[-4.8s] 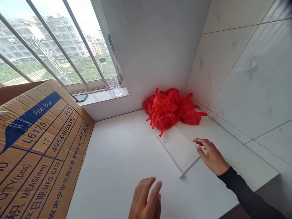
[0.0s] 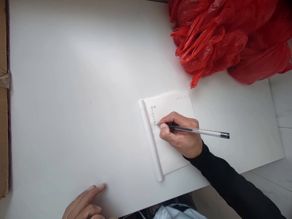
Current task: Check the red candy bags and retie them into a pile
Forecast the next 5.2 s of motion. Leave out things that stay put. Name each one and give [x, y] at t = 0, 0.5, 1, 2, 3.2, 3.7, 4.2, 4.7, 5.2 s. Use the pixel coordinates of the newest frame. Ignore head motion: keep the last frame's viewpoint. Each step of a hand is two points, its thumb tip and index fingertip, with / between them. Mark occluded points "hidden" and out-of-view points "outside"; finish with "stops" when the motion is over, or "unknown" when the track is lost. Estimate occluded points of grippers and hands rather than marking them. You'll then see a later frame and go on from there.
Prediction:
black and clear pen: [194, 130] [201, 132] [200, 144] [192, 162] [255, 109] stops
red plastic candy bag: hidden hidden hidden hidden outside hidden outside [150, 212] outside
right hand: [165, 127]/[160, 128] [170, 125]/[165, 126] [185, 160]/[185, 160] [224, 198]/[179, 195] outside unknown

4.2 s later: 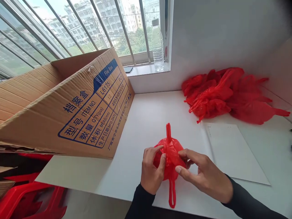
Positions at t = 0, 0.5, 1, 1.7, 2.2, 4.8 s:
red plastic candy bag: [170, 159] [172, 163] [168, 160] [166, 164] [160, 175] [160, 165]
left hand: [163, 154]/[163, 147] [154, 159]/[153, 162] [141, 160]/[142, 156] [135, 168]/[139, 166] [140, 169]/[139, 159] [133, 159]/[139, 166]
right hand: [178, 163]/[180, 163] [192, 152]/[192, 154] [192, 150]/[190, 151] [176, 176]/[165, 167] [169, 168]/[167, 168] [155, 169]/[152, 162]

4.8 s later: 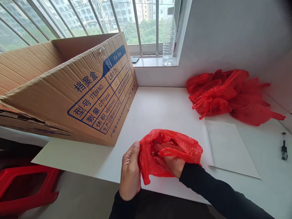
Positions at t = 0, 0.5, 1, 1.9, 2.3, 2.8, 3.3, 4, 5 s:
red plastic candy bag: [164, 152] [165, 153] [170, 155] [177, 149] [175, 160] [165, 165] [173, 167] [168, 162] [145, 118]
left hand: [140, 143]/[145, 150] [142, 144]/[148, 149] [144, 145]/[150, 155] [129, 159]/[144, 158] [209, 175]/[195, 145] [179, 145]/[183, 158] [167, 157]/[186, 146] [156, 169]/[156, 149] [141, 106]/[139, 102]

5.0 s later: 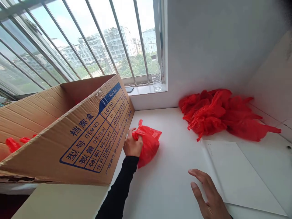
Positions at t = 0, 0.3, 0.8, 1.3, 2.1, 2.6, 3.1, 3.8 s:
red plastic candy bag: [146, 145] [143, 110] stops
red plastic candy bag: hidden hidden [187, 102] [168, 113] [172, 174] [172, 177] [176, 178] [168, 188]
left hand: [139, 135]/[137, 130] [151, 130]/[148, 121] [157, 161]/[159, 151] [152, 166]/[152, 154] [159, 176]/[159, 169] [152, 174]/[149, 165] [139, 176]/[138, 170] [149, 193]/[144, 181]
right hand: [194, 186]/[189, 173] [198, 174]/[191, 166] [188, 101]/[190, 96] [175, 109]/[174, 106] [184, 161]/[183, 164] [192, 160]/[191, 166] [208, 160]/[206, 162] [178, 199]/[178, 210]

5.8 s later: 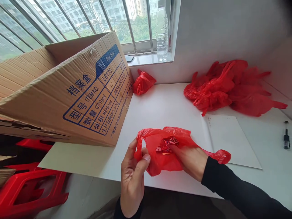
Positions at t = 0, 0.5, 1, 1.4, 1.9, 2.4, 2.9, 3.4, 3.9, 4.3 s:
red plastic candy bag: [168, 151] [167, 146] [185, 155] [183, 157] [176, 164] [187, 174] [172, 157] [168, 157] [171, 163] [166, 153]
left hand: [145, 155]/[135, 142] [137, 159]/[129, 141] [143, 154]/[150, 139] [171, 150]/[180, 147] [195, 166]/[192, 165] [195, 162]/[182, 175] [154, 133]/[166, 133] [180, 168]/[166, 155] [165, 151]/[171, 141] [144, 156]/[149, 141]
right hand: [182, 154]/[171, 147] [213, 154]/[205, 140] [207, 153]/[202, 122] [191, 137]/[188, 134] [174, 154]/[160, 149] [176, 142]/[182, 144] [180, 142]/[176, 135] [168, 162]/[163, 133] [167, 141]/[162, 144] [185, 130]/[186, 136]

